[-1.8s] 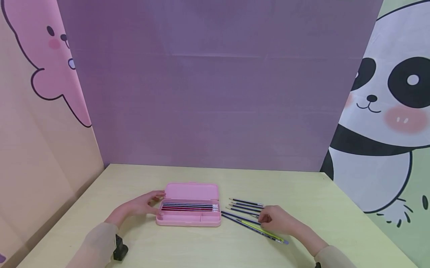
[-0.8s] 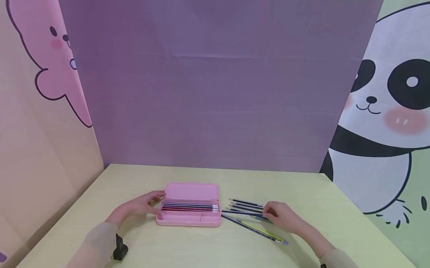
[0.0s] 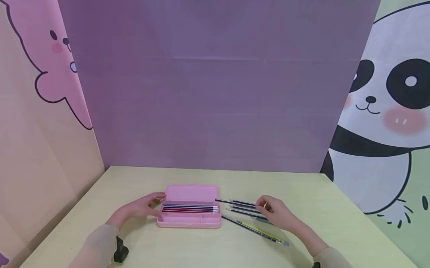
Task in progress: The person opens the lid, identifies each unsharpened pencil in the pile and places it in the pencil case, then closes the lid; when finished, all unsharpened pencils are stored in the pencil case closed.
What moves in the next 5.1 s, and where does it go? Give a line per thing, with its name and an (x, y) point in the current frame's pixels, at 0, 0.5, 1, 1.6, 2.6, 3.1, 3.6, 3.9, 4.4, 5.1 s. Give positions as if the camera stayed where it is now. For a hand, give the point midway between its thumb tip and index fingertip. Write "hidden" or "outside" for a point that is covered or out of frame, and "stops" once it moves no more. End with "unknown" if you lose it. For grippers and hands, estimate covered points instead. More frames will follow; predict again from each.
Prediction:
dark blue unsharpened pencil: (243, 205) (233, 205) (224, 203) (211, 204) (193, 205) (191, 204) (190, 204) (190, 203) (190, 207) (190, 207)
right hand: (262, 206) (254, 205) (244, 203) (233, 202) (218, 201) (215, 200) (213, 202) (213, 202) (215, 199) (223, 198)

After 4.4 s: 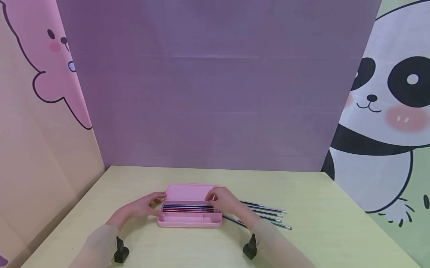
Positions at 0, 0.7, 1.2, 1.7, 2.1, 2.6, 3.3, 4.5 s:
right hand: (216, 199) (224, 198) (236, 202) (251, 207) (256, 214) (263, 227) (266, 229) (271, 229)

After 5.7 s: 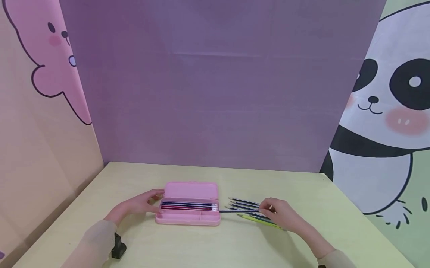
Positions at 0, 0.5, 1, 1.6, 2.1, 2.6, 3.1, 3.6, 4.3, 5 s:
dark blue unsharpened pencil: (247, 211) (236, 204) (225, 200) (211, 203) (196, 204) (189, 206) stops
right hand: (266, 208) (257, 204) (246, 199) (232, 200) (224, 202) (218, 203) (214, 203) (211, 203) (216, 195) (222, 184)

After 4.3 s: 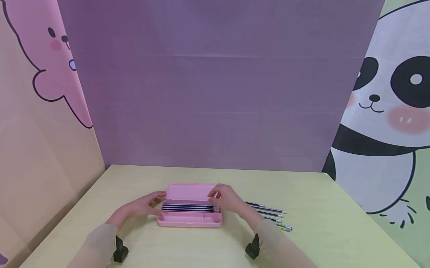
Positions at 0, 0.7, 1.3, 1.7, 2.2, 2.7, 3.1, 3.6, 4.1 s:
right hand: (217, 196) (224, 186) (222, 182) (224, 177) (226, 182) (222, 199) (221, 205) (219, 205) (221, 202)

